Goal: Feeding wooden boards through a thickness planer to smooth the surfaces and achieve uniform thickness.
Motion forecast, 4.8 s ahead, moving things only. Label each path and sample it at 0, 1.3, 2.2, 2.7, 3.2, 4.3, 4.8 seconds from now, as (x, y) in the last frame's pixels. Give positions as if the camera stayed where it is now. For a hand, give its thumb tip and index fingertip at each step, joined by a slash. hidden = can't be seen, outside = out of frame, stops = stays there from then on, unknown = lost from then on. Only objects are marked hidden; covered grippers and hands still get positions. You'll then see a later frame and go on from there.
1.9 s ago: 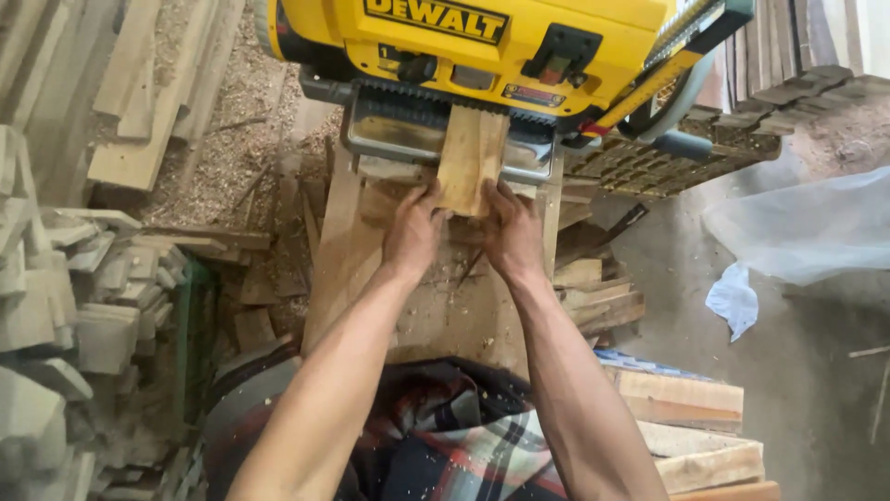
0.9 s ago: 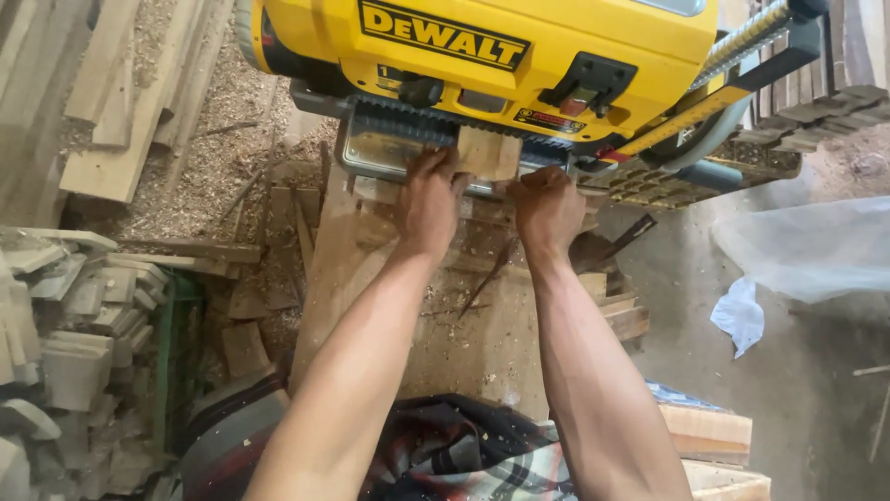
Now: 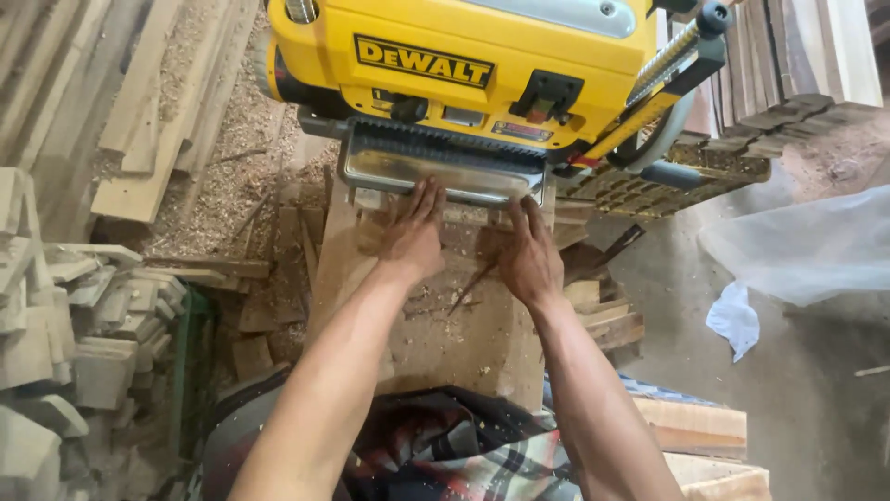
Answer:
left hand: (440, 252)/(440, 191) (450, 253)/(438, 191) (446, 251)/(440, 188) (550, 345)/(541, 295) outside outside outside
right hand: (509, 250)/(513, 201) (508, 245)/(512, 205) (503, 267)/(514, 216) outside outside outside outside

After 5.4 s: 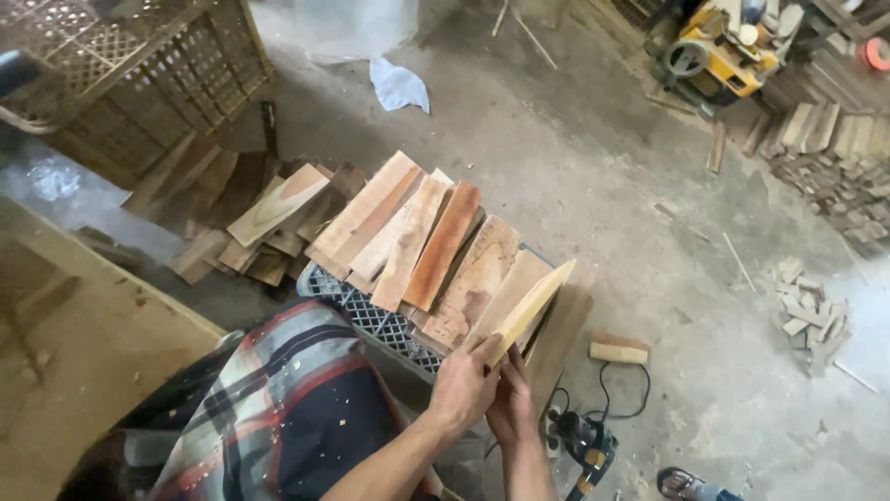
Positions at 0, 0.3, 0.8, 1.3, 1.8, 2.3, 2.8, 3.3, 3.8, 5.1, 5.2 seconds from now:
yellowish wooden board with saw marks: (528, 313) (439, 263) (65, 334) outside outside outside outside outside hidden hidden hidden
left hand: (494, 363)/(498, 336) (409, 309)/(404, 287) (150, 394)/(132, 367) outside outside outside outside outside outside outside outside
right hand: (501, 357)/(499, 331) (440, 324)/(451, 301) (177, 387)/(166, 318) outside outside outside outside outside outside outside outside

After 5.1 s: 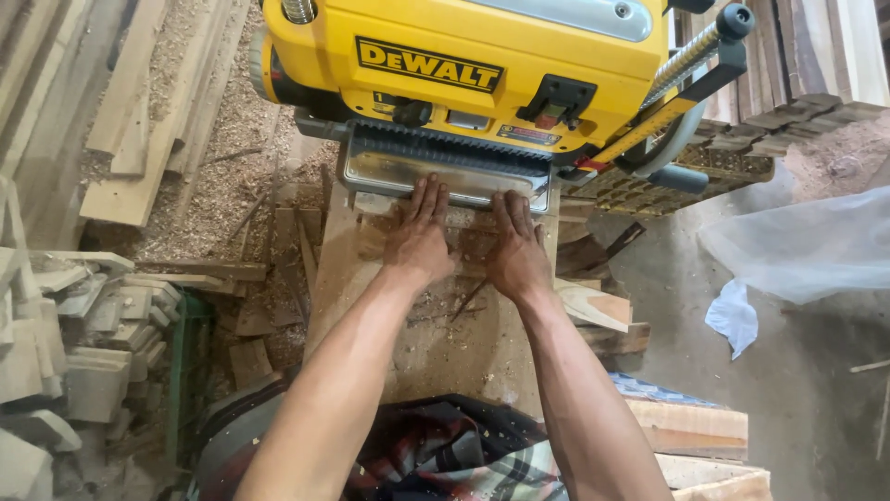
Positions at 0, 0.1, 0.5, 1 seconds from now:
right hand: (498, 253)/(497, 195) (496, 254)/(497, 195) (498, 254)/(497, 195) (500, 287)/(500, 245)

